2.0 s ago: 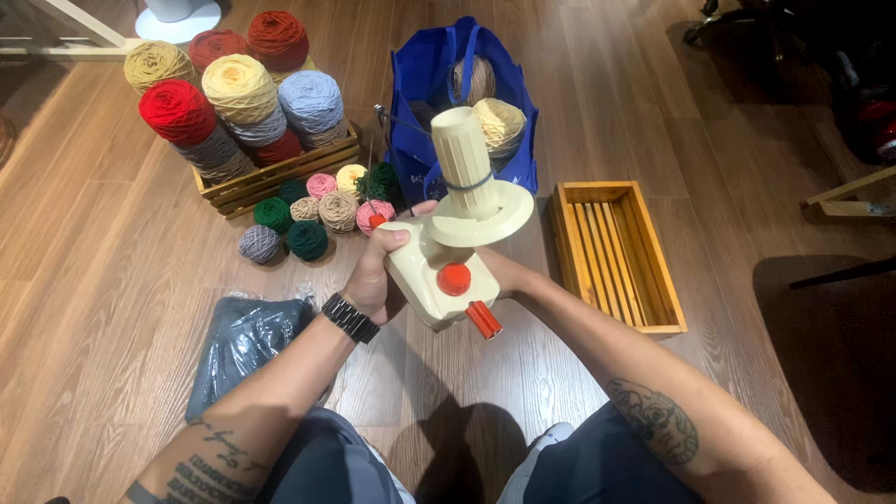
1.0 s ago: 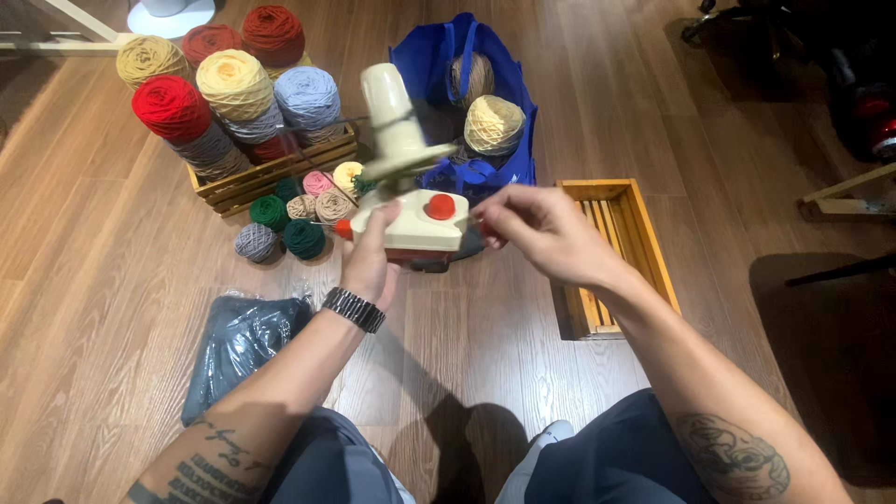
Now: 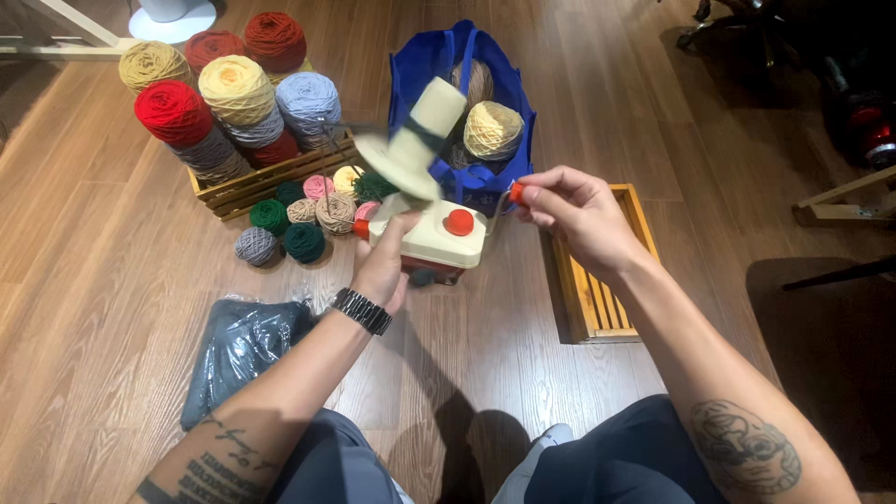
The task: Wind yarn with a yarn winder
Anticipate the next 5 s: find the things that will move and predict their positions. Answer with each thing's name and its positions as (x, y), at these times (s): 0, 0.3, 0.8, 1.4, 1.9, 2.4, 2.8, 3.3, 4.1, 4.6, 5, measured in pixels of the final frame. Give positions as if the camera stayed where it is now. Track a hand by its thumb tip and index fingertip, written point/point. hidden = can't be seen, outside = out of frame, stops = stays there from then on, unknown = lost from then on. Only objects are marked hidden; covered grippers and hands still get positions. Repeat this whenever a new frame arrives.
cream yarn winder with red crank: (423, 210) (401, 195) (428, 206) (399, 195) (403, 204) (427, 202) (422, 197) (454, 190) (447, 187) (417, 176) (437, 184)
dark teal yarn skein: (465, 302) (464, 317) (517, 370) (416, 412) (398, 424) (357, 369) (381, 323) (380, 390) (410, 397) (367, 329) (329, 269)
left hand: (424, 216)/(396, 210) (393, 197)/(371, 194) (424, 210)/(397, 206) (397, 201)/(373, 201) (404, 205)/(376, 204) (420, 206)/(398, 204) (421, 200)/(392, 197) (457, 192)/(421, 187) (442, 190)/(409, 187) (414, 180)/(394, 179) (428, 188)/(401, 180)
right hand: (525, 193)/(520, 182) (477, 277)/(469, 265) (519, 188)/(518, 171) (479, 251)/(475, 242) (478, 266)/(472, 260) (513, 190)/(513, 178) (481, 275)/(478, 267) (544, 169)/(548, 156) (536, 172)/(536, 158) (488, 242)/(485, 232) (539, 170)/(543, 155)

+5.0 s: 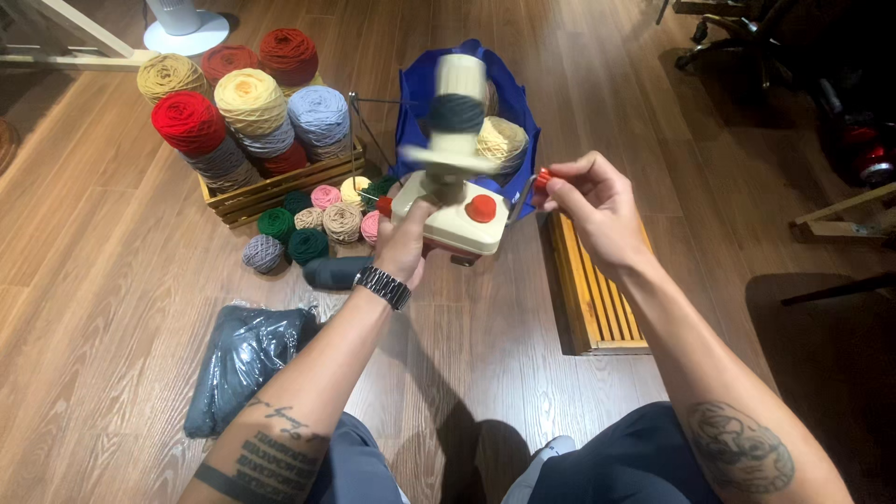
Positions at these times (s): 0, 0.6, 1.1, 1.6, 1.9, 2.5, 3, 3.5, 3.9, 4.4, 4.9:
cream yarn winder with red crank: (448, 193) (437, 183) (425, 187) (441, 191) (440, 192) (443, 195) (427, 190) (457, 194) (422, 195) (447, 185) (459, 195)
dark teal yarn skein: (343, 273) (377, 286) (408, 298) (444, 279) (433, 295) (412, 323) (408, 376) (505, 447) (513, 425) (431, 389) (457, 380)
left hand: (439, 197)/(412, 190) (433, 190)/(412, 188) (421, 183)/(388, 178) (440, 199)/(421, 197) (438, 201)/(411, 185) (439, 201)/(414, 197) (416, 199)/(387, 192) (447, 199)/(419, 188) (422, 190)/(390, 185) (461, 196)/(417, 185) (469, 210)/(426, 186)
right hand: (547, 180)/(550, 166) (524, 206)/(524, 193) (489, 275)/(491, 258) (534, 199)/(537, 186) (515, 248)/(518, 230) (531, 200)/(536, 188) (484, 285)/(487, 271) (550, 185)/(557, 175) (487, 273)/(491, 261) (519, 220)/(524, 210) (553, 176)/(562, 168)

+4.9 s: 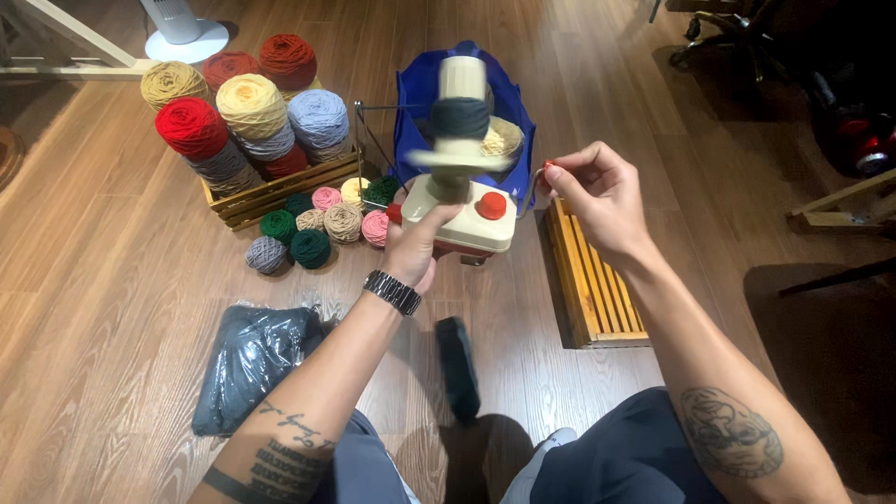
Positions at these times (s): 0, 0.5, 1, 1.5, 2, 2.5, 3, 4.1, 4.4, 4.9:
cream yarn winder with red crank: (455, 189) (430, 179) (436, 184) (437, 188) (420, 180) (445, 189) (424, 182) (453, 187) (423, 181) (440, 187)
dark teal yarn skein: (456, 368) (528, 328) (506, 326) (408, 325) (379, 353) (387, 339) (400, 325) (458, 376) (524, 386) (568, 370)
left hand: (465, 203)/(423, 182) (437, 192)/(411, 182) (443, 187)/(401, 175) (450, 192)/(413, 189) (427, 189)/(388, 180) (447, 204)/(419, 199) (434, 184)/(404, 172) (455, 199)/(428, 185) (424, 189)/(392, 173) (445, 197)/(415, 185)
right hand: (546, 168)/(554, 161) (500, 259)/(496, 244) (529, 188)/(531, 171) (520, 192)/(523, 181) (486, 266)/(485, 249) (531, 171)/(538, 160) (493, 245)/(499, 231) (542, 175)/(551, 160) (504, 239)/(502, 223) (524, 182)/(530, 161)

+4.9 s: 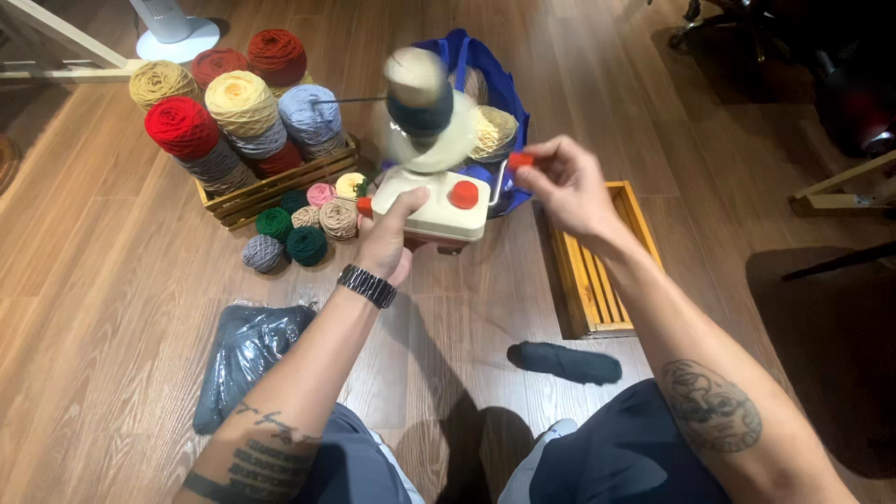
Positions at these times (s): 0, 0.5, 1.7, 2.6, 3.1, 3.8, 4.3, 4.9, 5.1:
cream yarn winder with red crank: (430, 179) (405, 171) (430, 182) (426, 186) (416, 175) (413, 180) (443, 183) (421, 180) (436, 183)
dark teal yarn skein: (563, 363) (515, 318) hidden (314, 296) (381, 330) (382, 327) (447, 255) (420, 259) (415, 267)
left hand: (434, 189)/(405, 178) (409, 180)/(383, 174) (424, 192)/(395, 168) (430, 191)/(400, 173) (421, 186)/(402, 182) (419, 186)/(394, 184) (449, 187)/(420, 175) (426, 186)/(400, 171) (446, 193)/(414, 176)
right hand: (515, 172)/(521, 150) (474, 259)/(475, 242) (530, 157)/(531, 151) (517, 175)/(522, 163) (495, 204)/(498, 192) (477, 258)/(477, 243) (527, 162)/(534, 149) (484, 235)/(487, 228) (512, 182)/(518, 167)

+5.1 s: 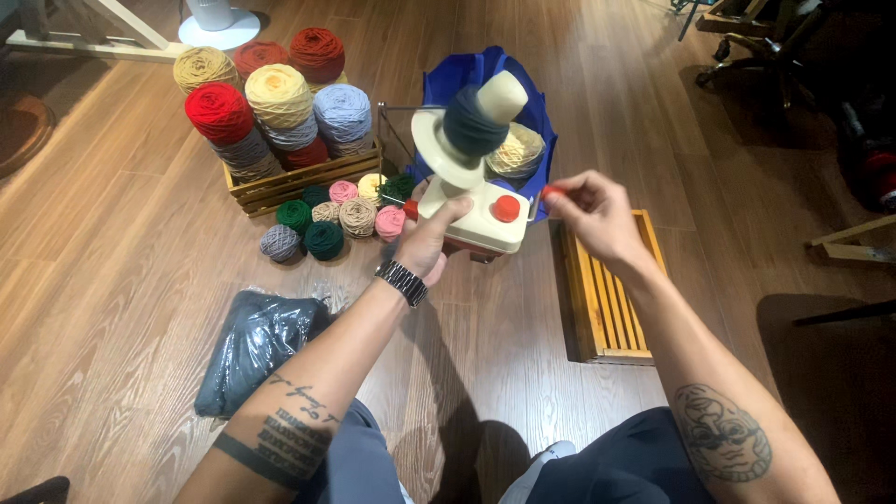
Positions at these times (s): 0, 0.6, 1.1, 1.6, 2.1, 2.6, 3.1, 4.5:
cream yarn winder with red crank: (468, 192) (446, 178) (459, 183) (453, 179) (453, 183) (463, 188) (451, 190) (459, 190)
dark teal yarn skein: (440, 271) (425, 292) (427, 278) (430, 264) (435, 274) (416, 305) (488, 343) (460, 392)
left hand: (478, 203)/(446, 184) (451, 191)/(424, 178) (461, 193)/(434, 178) (455, 194)/(432, 177) (444, 184)/(413, 161) (465, 199)/(438, 181) (452, 201)/(423, 185) (467, 195)/(443, 178)
right hand: (543, 198)/(550, 185) (505, 253)/(508, 242) (543, 200)/(545, 188) (529, 211)/(530, 203) (519, 250)/(521, 233) (547, 187)/(556, 172) (499, 276)/(499, 269) (542, 189)/(548, 175)

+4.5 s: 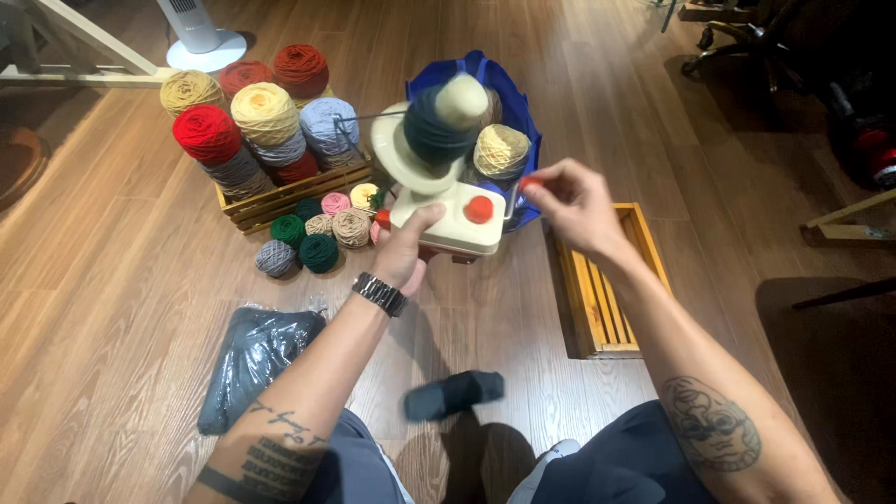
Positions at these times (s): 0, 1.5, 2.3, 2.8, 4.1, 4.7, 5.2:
cream yarn winder with red crank: (441, 195) (429, 182) (430, 185) (441, 194) (423, 190) (447, 194) (426, 189)
dark teal yarn skein: (454, 395) hidden (446, 262) (413, 321) hidden (468, 275) (392, 336)
left hand: (448, 199)/(426, 184) (430, 198)/(410, 184) (421, 198)/(397, 184) (444, 203)/(415, 184) (426, 193)/(404, 178) (444, 206)/(417, 188) (429, 198)/(412, 190)
right hand: (522, 189)/(528, 174) (484, 268)/(486, 256) (483, 277)/(488, 261) (530, 190)/(535, 182) (488, 274)/(488, 261) (533, 180)/(543, 163) (501, 248)/(499, 239)

